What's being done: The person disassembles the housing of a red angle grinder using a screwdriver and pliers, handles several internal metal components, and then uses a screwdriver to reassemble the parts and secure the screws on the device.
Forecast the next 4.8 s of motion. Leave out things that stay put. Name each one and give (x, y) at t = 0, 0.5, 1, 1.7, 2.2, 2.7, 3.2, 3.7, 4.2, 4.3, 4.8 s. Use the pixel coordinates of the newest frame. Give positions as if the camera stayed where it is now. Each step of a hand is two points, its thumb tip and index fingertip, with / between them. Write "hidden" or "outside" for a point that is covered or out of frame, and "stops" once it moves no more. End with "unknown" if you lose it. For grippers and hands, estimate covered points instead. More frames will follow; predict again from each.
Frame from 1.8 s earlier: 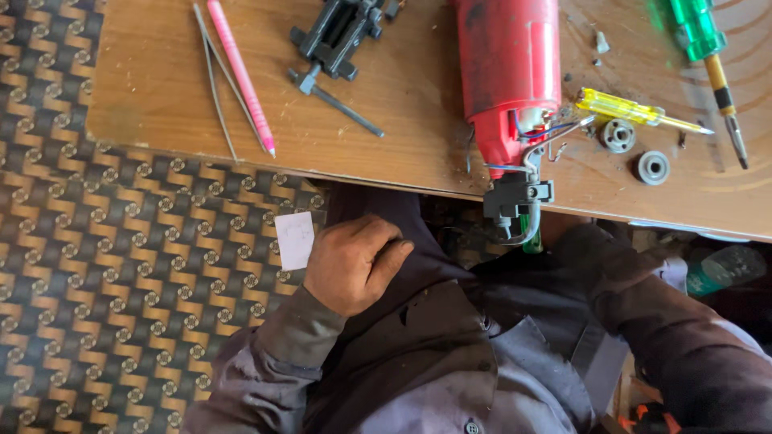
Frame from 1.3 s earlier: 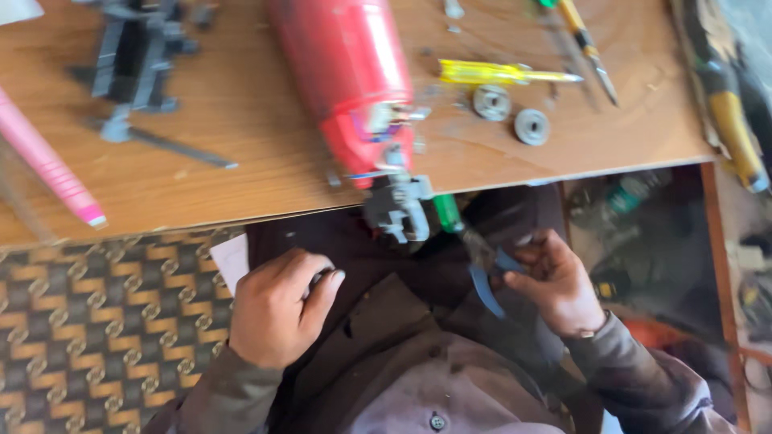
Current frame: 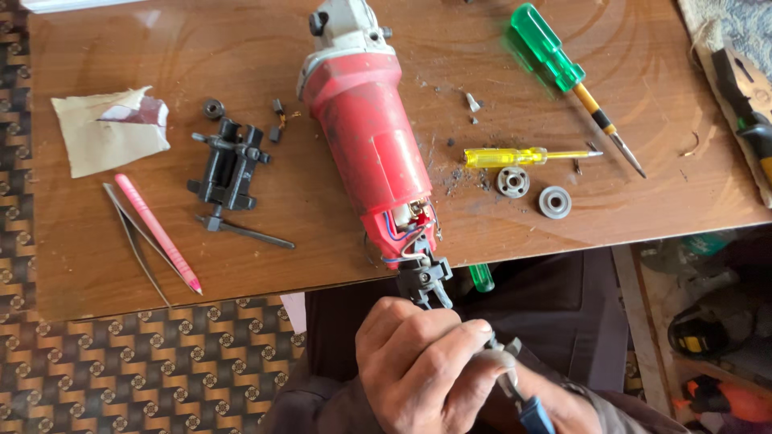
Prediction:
red angle grinder: (372, 139) (373, 137) (375, 141) (360, 151) (367, 151) (375, 150) (363, 144) (373, 140) (369, 140) stops
blue-handled wire stripper: (516, 388) (522, 311) (494, 291) (667, 216) (535, 333) (514, 316) (569, 337) (482, 307) stops
left hand: (509, 361)/(479, 328) (432, 241)/(423, 225) (439, 252)/(433, 231) (436, 251)/(431, 241) (413, 251)/(391, 249) (318, 261)/(298, 231) (433, 280)/(428, 266) (433, 276)/(438, 260) (436, 276)/(441, 264) (437, 276)/(442, 264) (478, 299)/(444, 265)
right hand: (539, 433)/(477, 356) (509, 351)/(510, 234) (485, 335)/(478, 223) (569, 331)/(563, 225) (517, 371)/(514, 252) (518, 403)/(449, 239) (525, 400)/(498, 278) (479, 338)/(476, 247) (485, 333)/(475, 254) (487, 332)/(474, 257) (492, 339)/(477, 271)

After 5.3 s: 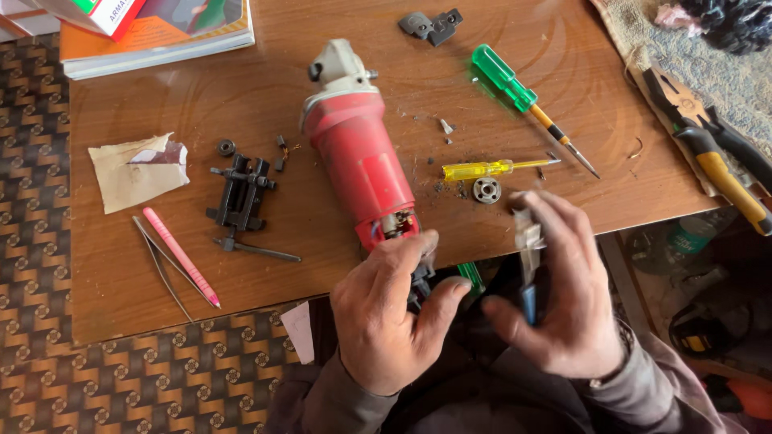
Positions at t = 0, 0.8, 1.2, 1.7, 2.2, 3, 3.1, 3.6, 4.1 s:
blue-handled wire stripper: (528, 268) (443, 260) (441, 260) (446, 259) (448, 258) (579, 198) (548, 221) (453, 265) (456, 258)
left hand: (462, 280)/(425, 244) (390, 234)/(392, 210) (393, 235)/(393, 209) (396, 235)/(390, 207) (404, 235)/(395, 223) (421, 235)/(395, 231) (417, 239)/(395, 229) (406, 228)/(411, 203) (415, 229)/(404, 190)
right hand: (509, 306)/(524, 192) (452, 302)/(427, 204) (450, 297)/(431, 211) (455, 291)/(438, 222) (455, 292)/(439, 226) (530, 260)/(536, 200) (526, 277)/(534, 182) (451, 306)/(445, 211) (460, 298)/(446, 224)

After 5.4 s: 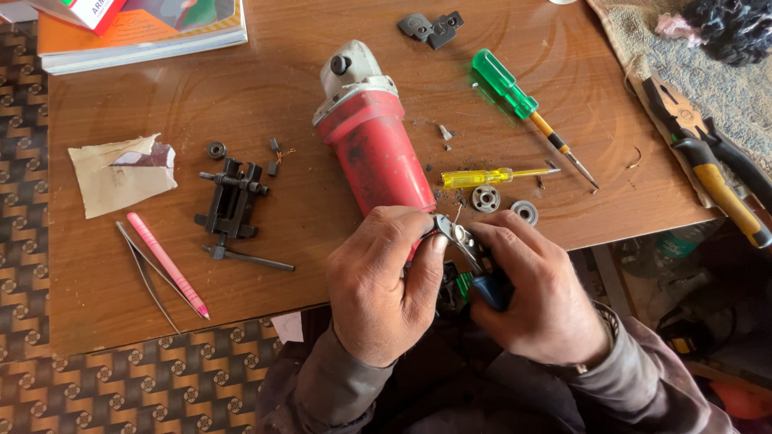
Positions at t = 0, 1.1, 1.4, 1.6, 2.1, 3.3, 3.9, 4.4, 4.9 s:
red angle grinder: (375, 151) (374, 148) (392, 145) (392, 145) (381, 152) (380, 151) (388, 142) (376, 150) (424, 151)
blue-handled wire stripper: (473, 263) (542, 251) (542, 289) (579, 264) (615, 116) (608, 126) stops
left hand: (437, 229)/(429, 218) (452, 232)/(425, 203) (525, 267)/(513, 211) (489, 267)/(471, 219) (413, 235)/(412, 214) (382, 230)/(377, 221) (385, 255)/(375, 258) (364, 242)/(369, 279) (399, 230)/(395, 249)
right hand: (480, 292)/(466, 226) (563, 305)/(555, 205) (574, 350)/(523, 254) (582, 323)/(569, 200) (580, 144)/(613, 104) (463, 281)/(483, 257) (432, 316)/(469, 245) (423, 304)/(437, 251) (467, 290)/(437, 255)

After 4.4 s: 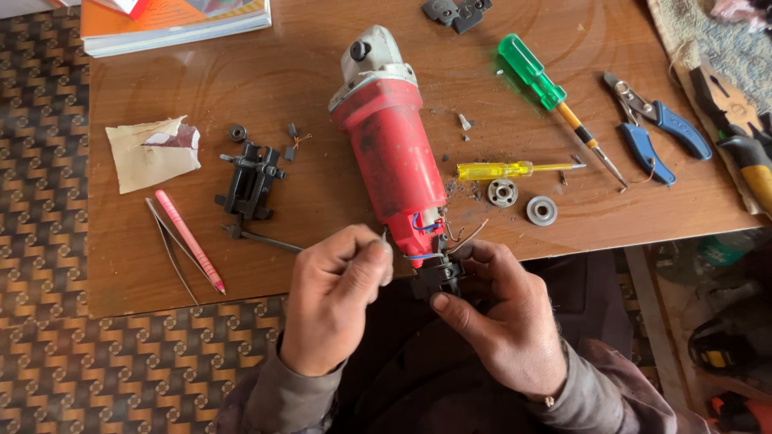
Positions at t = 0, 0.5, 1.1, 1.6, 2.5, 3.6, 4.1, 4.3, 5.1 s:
red angle grinder: (393, 147) (442, 149) (440, 148) (371, 148) (365, 148) (368, 150) (380, 143) (370, 144) (367, 148)
yellow tester screwdriver: (516, 169) (516, 169) (516, 169) (516, 169) (516, 169) (516, 169) (516, 169) (516, 169) (339, 319)
left hand: (377, 239)/(381, 275) (410, 229)/(406, 248) (457, 170)/(409, 120) (411, 167)/(318, 116) (367, 224)/(353, 240) (384, 267)/(381, 252) (397, 262)/(390, 249) (393, 266)/(386, 250) (303, 343)/(287, 311)
right hand: (436, 302)/(454, 250) (481, 292)/(453, 254) (484, 295)/(444, 281) (420, 323)/(405, 261) (441, 251)/(436, 229) (548, 231)/(552, 219) (584, 116)/(594, 89) (554, 150)/(545, 128) (476, 246)/(486, 204)

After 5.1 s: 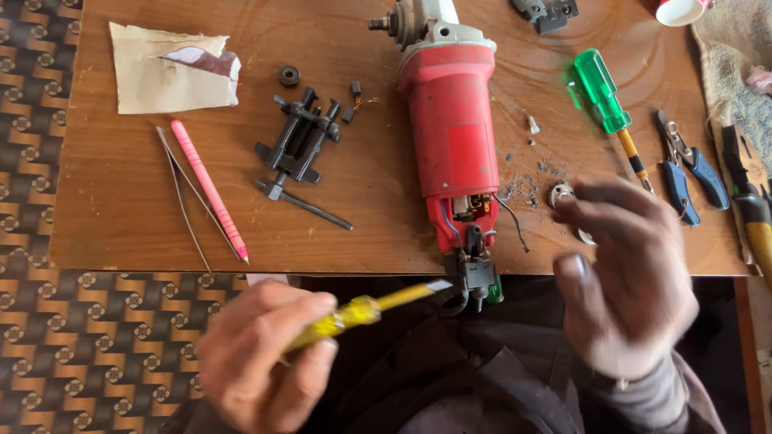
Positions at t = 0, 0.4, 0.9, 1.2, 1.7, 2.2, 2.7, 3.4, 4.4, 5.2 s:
red angle grinder: (454, 127) (436, 117) (441, 117) (444, 117) (443, 120) (429, 123) stops
yellow tester screwdriver: (365, 310) (376, 278) (382, 279) (382, 275) (385, 279) (398, 284) (397, 275) (394, 286) (387, 281) (390, 280)
left hand: (328, 335)/(325, 295) (345, 306)/(343, 270) (353, 305)/(353, 269) (356, 293)/(355, 264) (389, 296)/(368, 260) (402, 298)/(375, 269) (405, 287)/(377, 258) (405, 303)/(371, 275) (390, 301)/(367, 276) (398, 302)/(380, 260)
right hand: (564, 263)/(580, 222) (497, 204)/(500, 167) (493, 207)/(502, 173) (490, 217)/(502, 171) (477, 234)/(495, 171) (489, 232)/(490, 179) (499, 229)/(496, 178) (492, 231)/(494, 181) stops

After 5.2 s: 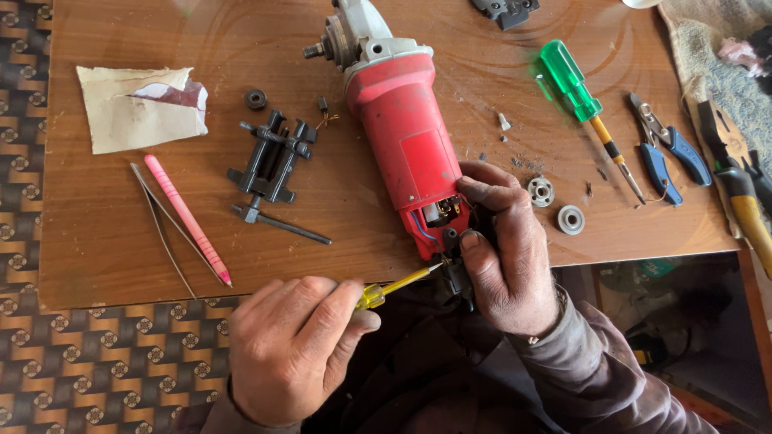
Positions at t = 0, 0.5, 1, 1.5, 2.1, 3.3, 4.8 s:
red angle grinder: (407, 133) (412, 169) hidden hidden (399, 143) (358, 135) (351, 136)
yellow tester screwdriver: (373, 295) hidden hidden hidden (342, 294) (312, 303) (373, 316)
left hand: (383, 317)/(361, 277) (423, 210)/(412, 181) (463, 176)/(461, 154) (470, 160)/(466, 134) (357, 282)/(335, 233) (325, 322)/(305, 288) (374, 297)/(376, 267)
right hand: (472, 235)/(468, 185) (474, 275)/(473, 222) unknown

